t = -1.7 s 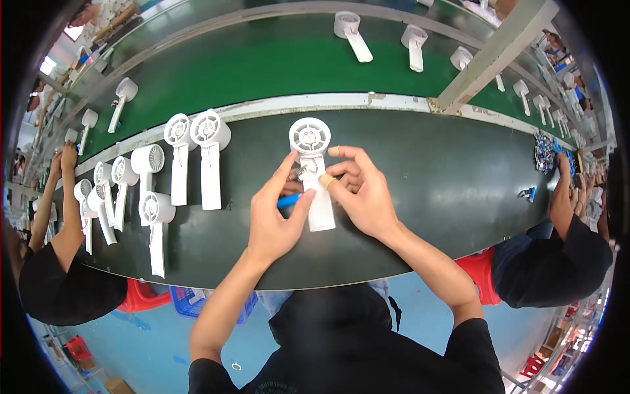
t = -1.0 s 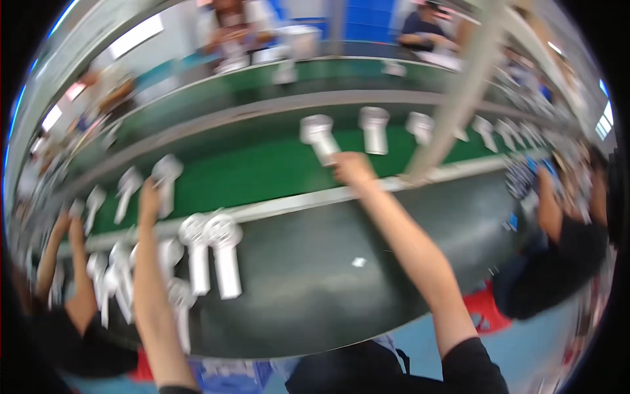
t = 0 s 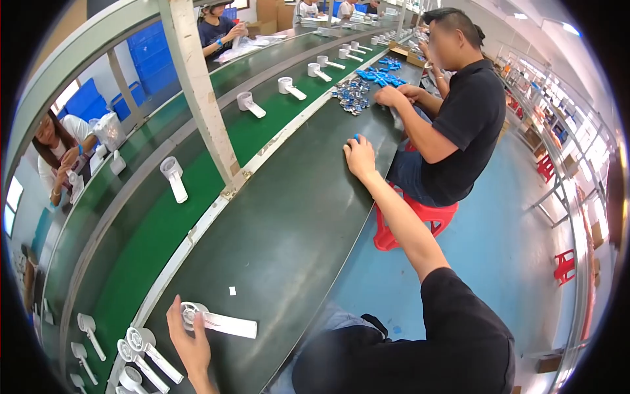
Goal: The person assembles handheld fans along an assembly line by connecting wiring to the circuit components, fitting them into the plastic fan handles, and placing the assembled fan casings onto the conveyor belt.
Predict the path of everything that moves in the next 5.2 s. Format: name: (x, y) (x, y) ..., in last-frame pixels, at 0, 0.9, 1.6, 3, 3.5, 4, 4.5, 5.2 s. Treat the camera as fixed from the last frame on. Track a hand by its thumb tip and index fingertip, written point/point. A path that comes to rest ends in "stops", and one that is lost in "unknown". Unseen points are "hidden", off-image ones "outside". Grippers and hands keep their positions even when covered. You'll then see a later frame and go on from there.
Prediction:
circuit board with blue battery: (355, 140) (270, 244) (173, 363) (198, 358) (195, 350) (202, 352) (203, 354) (183, 344)
left hand: (196, 315)/(176, 299) (209, 314)/(187, 293) (180, 360)/(168, 351) (193, 344)/(204, 337) (208, 348)/(207, 338) (218, 347)/(201, 333) (221, 349)/(206, 335) (216, 335)/(197, 326)
right hand: (344, 149)/(349, 139) (282, 245)/(276, 219) (193, 299)/(186, 304) (216, 332)/(209, 332) (219, 335)/(210, 335) (219, 334)/(209, 332) (220, 335)/(213, 334) (222, 297)/(216, 286)

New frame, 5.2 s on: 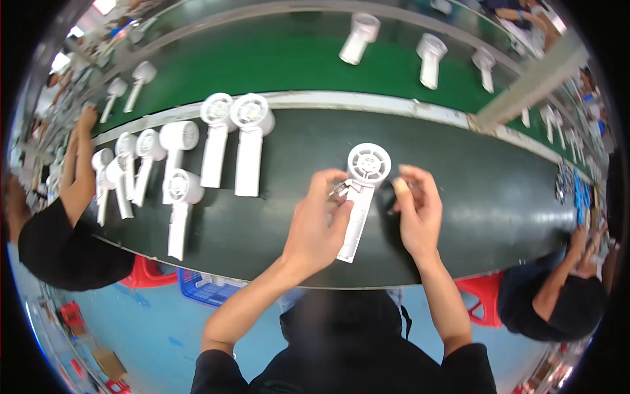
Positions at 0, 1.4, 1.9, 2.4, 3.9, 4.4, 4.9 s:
white handheld fan casing: (361, 195) (153, 73) stops
white handheld fan casing: (358, 37) (354, 44) (370, 169) stops
circuit board with blue battery: (341, 190) hidden (185, 74) stops
circuit board with blue battery: hidden (566, 226) (540, 220) (418, 231) (347, 189) stops
left hand: (351, 206)/(343, 177) (333, 67)/(326, 41) (363, 211)/(349, 168) (377, 234)/(389, 211) (336, 187)/(339, 164) (338, 186)/(345, 166) (337, 190)/(344, 169)
right hand: (396, 184)/(400, 170) (412, 192)/(414, 181) (530, 223)/(535, 211) (392, 231)/(383, 194) (353, 179)/(356, 179) stops

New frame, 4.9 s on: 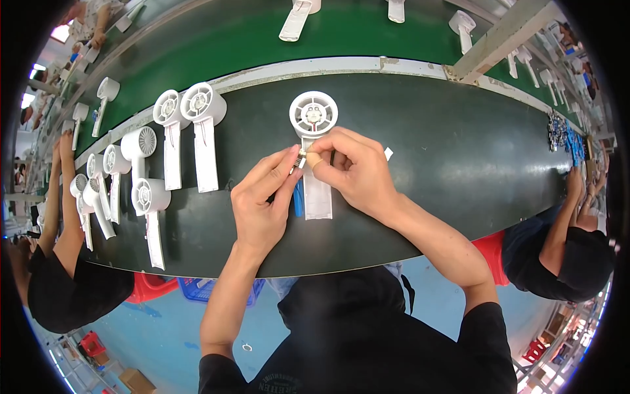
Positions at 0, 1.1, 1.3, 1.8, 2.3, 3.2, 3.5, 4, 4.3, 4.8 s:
white handheld fan casing: (315, 148) (297, 136) (159, 48) (156, 56) (127, 64) stops
white handheld fan casing: (298, 17) (298, 17) (298, 17) (298, 17) outside (392, 144) (380, 141) (350, 139) (333, 132) (277, 118)
circuit board with blue battery: (299, 173) (277, 165) (160, 79) (138, 77) (126, 77) stops
left hand: (295, 171)/(297, 147) (284, 156)/(273, 121) (157, 61)/(156, 41) (155, 71)/(149, 67) (256, 34)/(238, 7) (322, 175)/(300, 144) (328, 177)/(305, 142) (337, 180)/(308, 145) (356, 175)/(307, 137) (302, 154)/(274, 126)
right hand: (312, 159)/(314, 157) (355, 119)/(356, 102) (347, 125)/(349, 109) (351, 126)/(353, 112) (332, 125)/(336, 113) (437, 153)/(435, 149) (431, 153)/(431, 150) (434, 158)/(434, 154) (437, 152)/(436, 149) (441, 154)/(439, 151)

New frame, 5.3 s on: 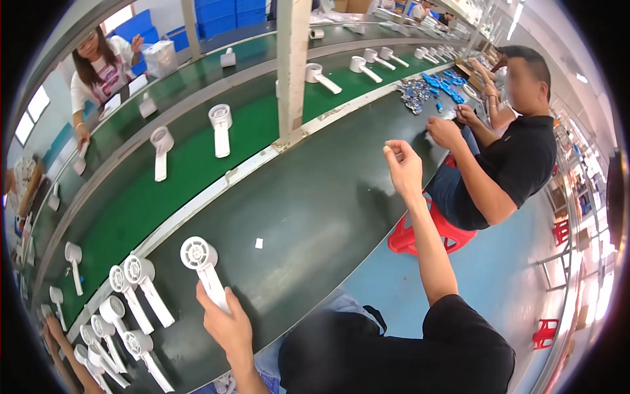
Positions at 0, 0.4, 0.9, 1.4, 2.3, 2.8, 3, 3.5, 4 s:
circuit board with blue battery: hidden (403, 132) (362, 142) (196, 289) (203, 304) (194, 292) (197, 288) (196, 288) (190, 289)
left hand: (226, 290)/(203, 280) (225, 291)/(195, 279) (221, 299)/(202, 289) (222, 294)/(204, 281) (222, 291)/(218, 288) (214, 292)/(200, 276) (221, 293)/(208, 276) stops
right hand: (384, 149)/(387, 146) (377, 168)/(379, 165) (367, 149)/(370, 135) (230, 292)/(212, 269) (233, 282)/(222, 277) (227, 282)/(225, 275) stops

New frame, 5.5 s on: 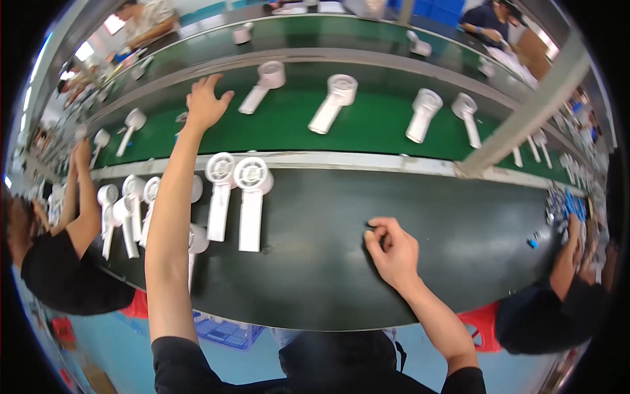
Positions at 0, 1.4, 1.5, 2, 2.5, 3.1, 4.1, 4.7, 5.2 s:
white handheld fan casing: (263, 86) (263, 86) (263, 86) (263, 86) (263, 86) (263, 86) (263, 86) (205, 116) (219, 137)
white handheld fan casing: (333, 102) (333, 102) (333, 102) (333, 102) (333, 102) (333, 102) (333, 102) (333, 102) (234, 94)
circuit board with blue battery: (534, 240) (444, 266) (412, 289) (351, 273) (337, 269) (355, 269) (352, 274) (193, 115) (200, 125)
left hand: (226, 97)/(211, 74) (390, 284)/(405, 257) (369, 280)/(378, 254) (351, 271)/(350, 265) (339, 245)/(343, 248) (340, 259)/(344, 240) (352, 267)/(349, 245) (199, 118)/(191, 104) (232, 110)/(229, 87)
right hand: (369, 233)/(374, 222) (418, 266)/(450, 221) (368, 291)/(393, 237) (378, 259)/(376, 250) (350, 256)/(354, 249) (353, 253)/(358, 248) (364, 253)/(365, 245) (374, 242)/(376, 232) (414, 231)/(417, 222)

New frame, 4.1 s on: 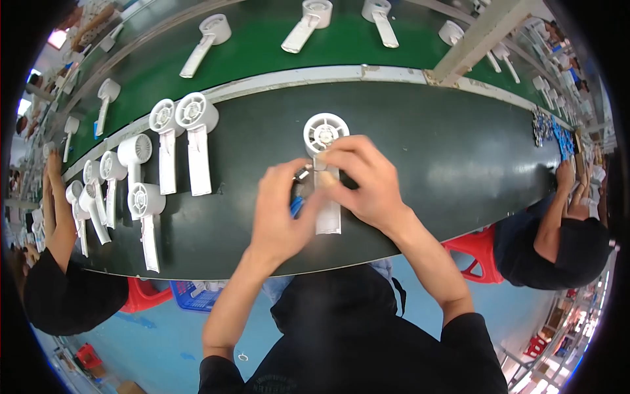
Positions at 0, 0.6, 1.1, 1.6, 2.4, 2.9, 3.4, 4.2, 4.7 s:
white handheld fan casing: (327, 165) (145, 69) stops
white handheld fan casing: (206, 44) (206, 44) (179, 43) (306, 140) (334, 153) stops
circuit board with blue battery: (300, 185) (139, 74) stops
circuit board with blue battery: hidden (532, 161) (532, 161) (525, 165) (362, 205) (321, 181) (293, 165) (320, 162) (321, 167)
left hand: (319, 191)/(310, 165) (147, 76)/(138, 65) (179, 58)/(174, 38) (308, 182)/(297, 136) (333, 209)/(336, 180) (324, 181)/(319, 168) (309, 164)/(310, 166) (309, 176)/(311, 147) (311, 177)/(311, 150)
right hand: (329, 172)/(327, 161) (343, 161)/(343, 149) (388, 145)/(390, 135) (519, 163)/(523, 163) (353, 142)/(325, 140) (350, 154)/(343, 147) (324, 170)/(322, 162) (322, 164)/(329, 156) (324, 164)/(331, 156)

